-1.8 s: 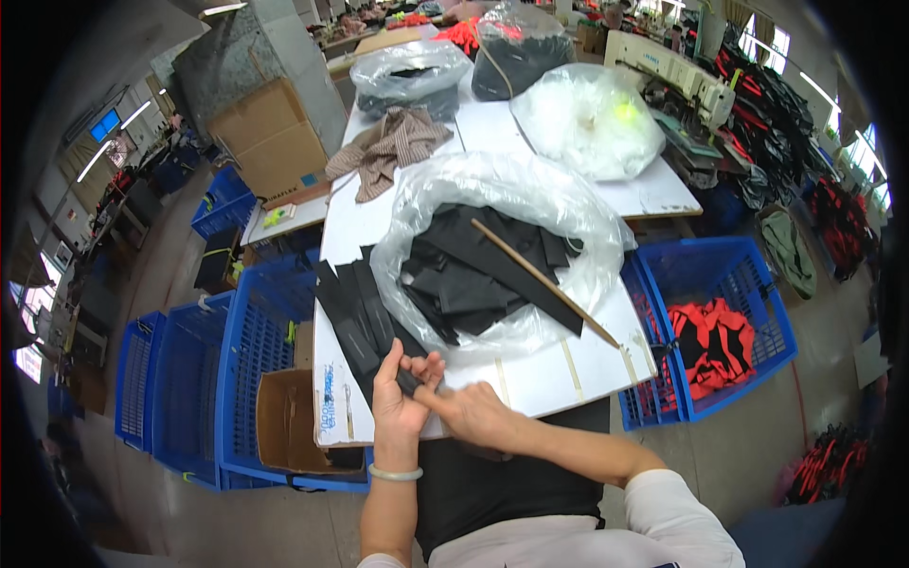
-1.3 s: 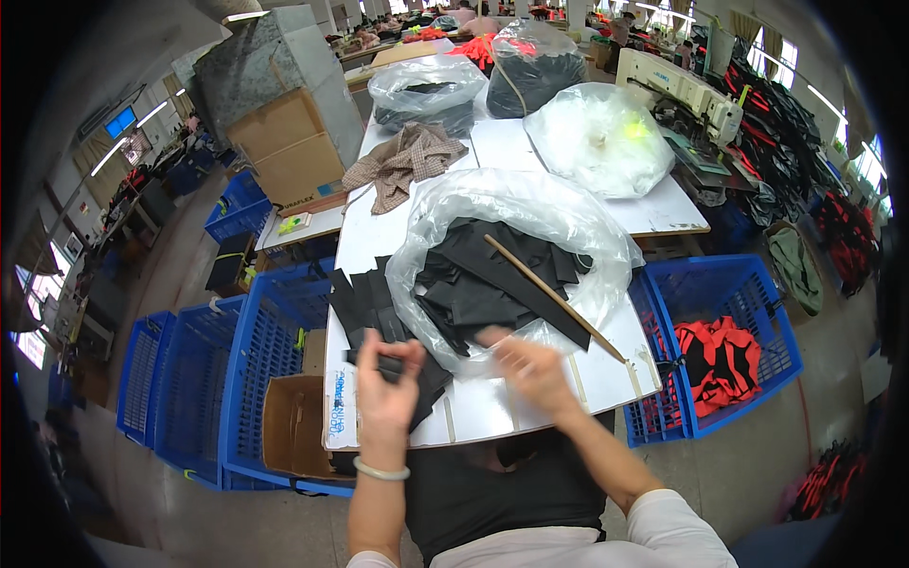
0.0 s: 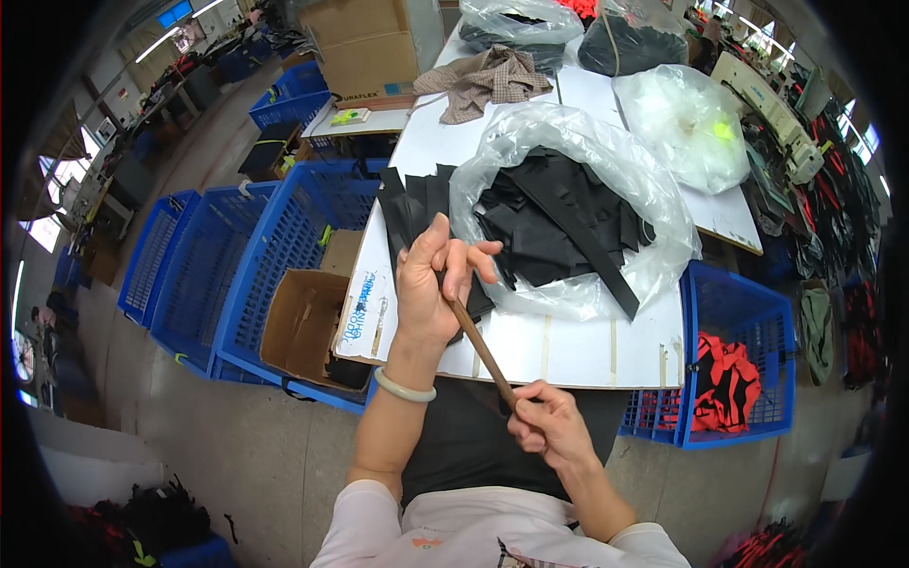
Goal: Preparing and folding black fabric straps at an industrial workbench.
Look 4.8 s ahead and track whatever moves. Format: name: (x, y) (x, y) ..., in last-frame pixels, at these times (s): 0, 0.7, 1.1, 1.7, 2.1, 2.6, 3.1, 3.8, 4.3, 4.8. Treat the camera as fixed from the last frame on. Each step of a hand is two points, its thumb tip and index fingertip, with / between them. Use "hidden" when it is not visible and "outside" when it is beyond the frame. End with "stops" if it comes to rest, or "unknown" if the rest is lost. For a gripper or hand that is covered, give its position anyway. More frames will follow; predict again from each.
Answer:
pointed wooden stick: (474, 338) (470, 296) (475, 302) (536, 304) (624, 232) (615, 269) stops
short black fabric sleeve: (445, 281) (421, 253) (440, 256) (394, 225) (508, 286) (526, 314) (486, 302) (455, 270) (509, 315) (503, 338)
long black fabric strap: hidden hidden hidden hidden hidden hidden (547, 192) (537, 258) (564, 320) (556, 338)
left hand: (428, 219)/(436, 272) (464, 252)/(459, 285) (412, 244)/(465, 276) (377, 220)/(389, 242) (504, 275)/(494, 293) (513, 324)/(506, 314) (496, 284)/(517, 286) (483, 246)/(501, 232) (536, 308)/(547, 297) (532, 330)/(542, 315)
right hand: (527, 401)/(519, 396) (543, 376)/(536, 366) (532, 374)/(513, 378) (595, 366)/(591, 363) (646, 277)/(653, 273) (548, 303)/(552, 305) (558, 220)/(567, 214) (556, 264)/(556, 251) (549, 331)/(569, 303) (541, 352)/(560, 329)

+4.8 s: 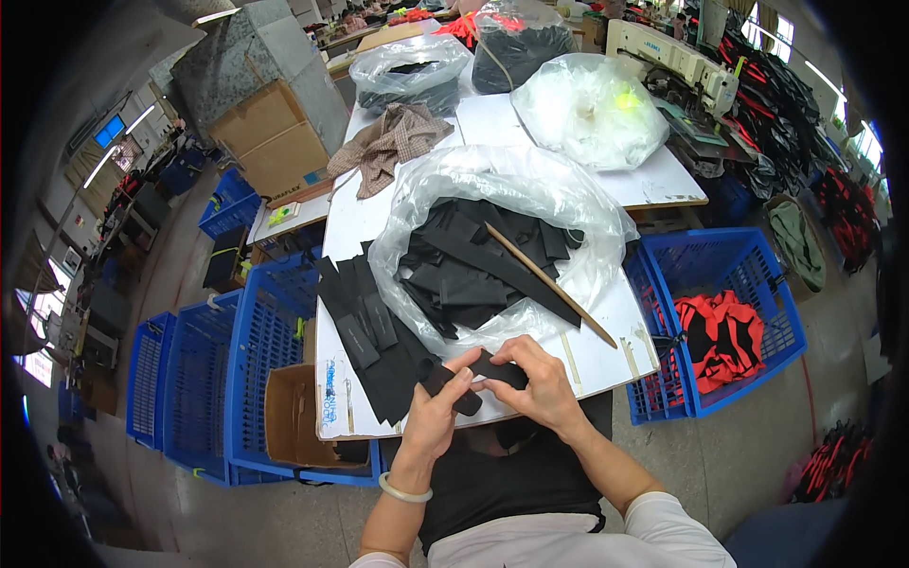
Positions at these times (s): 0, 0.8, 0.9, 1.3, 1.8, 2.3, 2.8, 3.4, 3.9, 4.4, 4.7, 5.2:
short black fabric sleeve: (447, 388) (436, 375) (438, 376) (438, 378) (452, 374) (433, 376) (427, 369) (463, 402) (469, 415) (487, 415) (467, 410) (462, 407)
long black fabric strap: (500, 372) (519, 387) (519, 391) (494, 402) (470, 391) (454, 389) (452, 390) (475, 374) (494, 416) (493, 372) (469, 405) (452, 386)
left hand: (471, 373)/(480, 355) (428, 344)/(439, 359) (429, 345)/(440, 358) (426, 346)/(439, 355) (426, 336)/(438, 334) (427, 346)/(442, 334) (446, 354)/(463, 343) (503, 400)/(481, 395) (495, 407)/(469, 409) (513, 417)/(514, 428) (478, 383)/(504, 395) (479, 399)/(485, 384)
right hand: (490, 389)/(501, 363) (500, 380)/(508, 376) (496, 384)/(504, 381) (480, 395)/(489, 394) (456, 422)/(468, 395) (468, 416)/(448, 391) (489, 429)/(483, 405) (468, 396)/(482, 376) (474, 431)/(476, 406) (486, 334)/(502, 343) (461, 369)/(481, 369) (467, 381)/(465, 374)

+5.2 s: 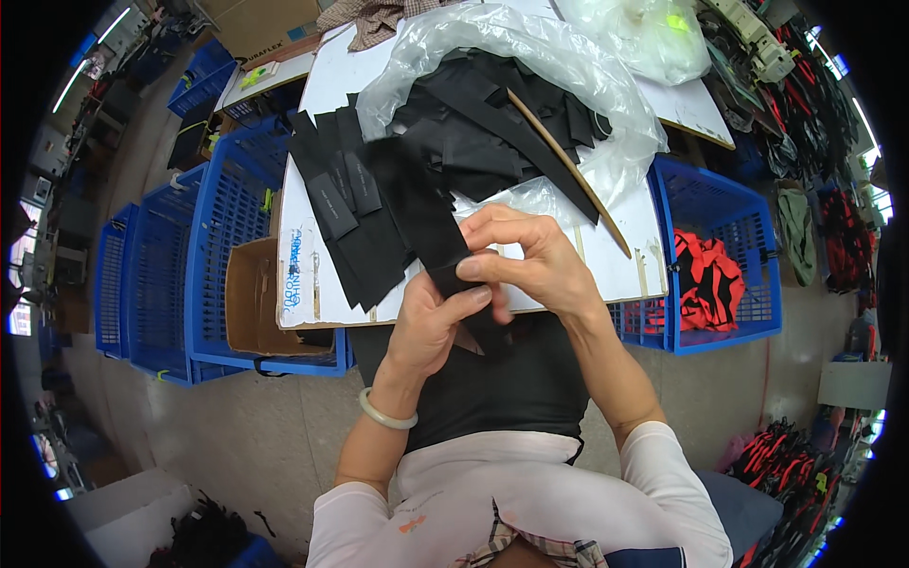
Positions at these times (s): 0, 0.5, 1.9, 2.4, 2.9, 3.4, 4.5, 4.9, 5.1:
short black fabric sleeve: (463, 295) (476, 316) (431, 273) (398, 247) (349, 186) stops
long black fabric strap: (449, 267) (479, 300) (423, 264) (393, 241) (355, 201) stops
short black fabric sleeve: hidden hidden hidden hidden (477, 140) (479, 137) (472, 285) (489, 300) (516, 253)
left hand: (485, 287)/(491, 268) (506, 347)/(499, 327) (397, 222)/(413, 214) (354, 201)/(385, 200) (350, 173)/(324, 151) (358, 179)/(345, 165) (465, 277)/(457, 286) (481, 292)/(477, 293) (503, 295)/(486, 251)
right hand: (473, 262)/(471, 253) (483, 301)/(475, 270) (462, 318)/(471, 332) (451, 299)/(444, 322) (521, 216)/(515, 221) (493, 159)/(495, 147) (507, 272)/(488, 251) (518, 287)/(508, 278) (538, 268)/(536, 255)

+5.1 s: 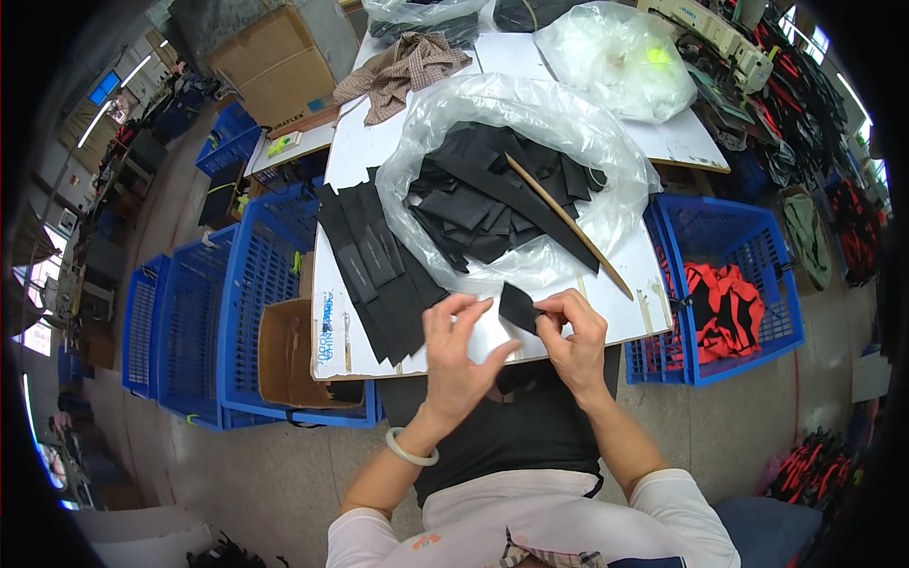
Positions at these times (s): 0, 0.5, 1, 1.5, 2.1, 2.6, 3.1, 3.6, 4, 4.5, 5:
short black fabric sleeve: (520, 308) (514, 298) (462, 369) (436, 319) (460, 331) (490, 334) (500, 353) (498, 339) (509, 295) (516, 295) (492, 303)
left hand: (513, 347)/(494, 308) (516, 331)/(513, 320) (490, 350)/(491, 346) (465, 337)/(467, 334) (460, 327)/(469, 333) (479, 331)/(487, 336) (497, 338)/(495, 353) (492, 321)/(500, 335) (519, 336)/(507, 297) (492, 315)/(492, 307) (481, 315)/(479, 306)
right hand: (543, 319)/(539, 309) (535, 327)/(535, 314) (521, 346)/(526, 368) (483, 319)/(488, 310) (507, 346)/(506, 321) (522, 362)/(505, 347) (520, 349)/(511, 331) (520, 330)/(511, 318) (534, 312)/(534, 301) (517, 313)/(519, 304) (497, 314)/(498, 319)

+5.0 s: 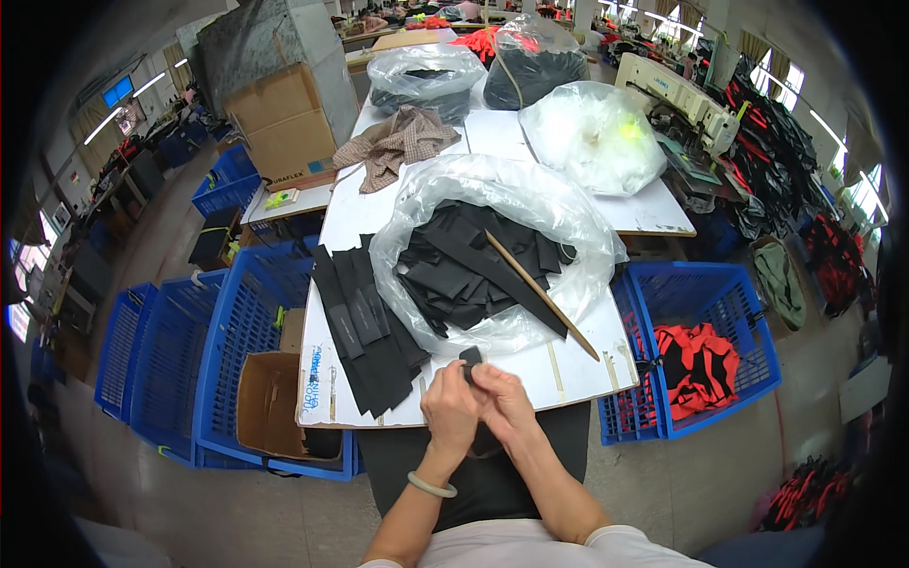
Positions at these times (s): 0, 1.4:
left hand: (461, 374)/(460, 366) (453, 353)/(456, 367)
right hand: (476, 374)/(476, 378) (482, 357)/(478, 331)

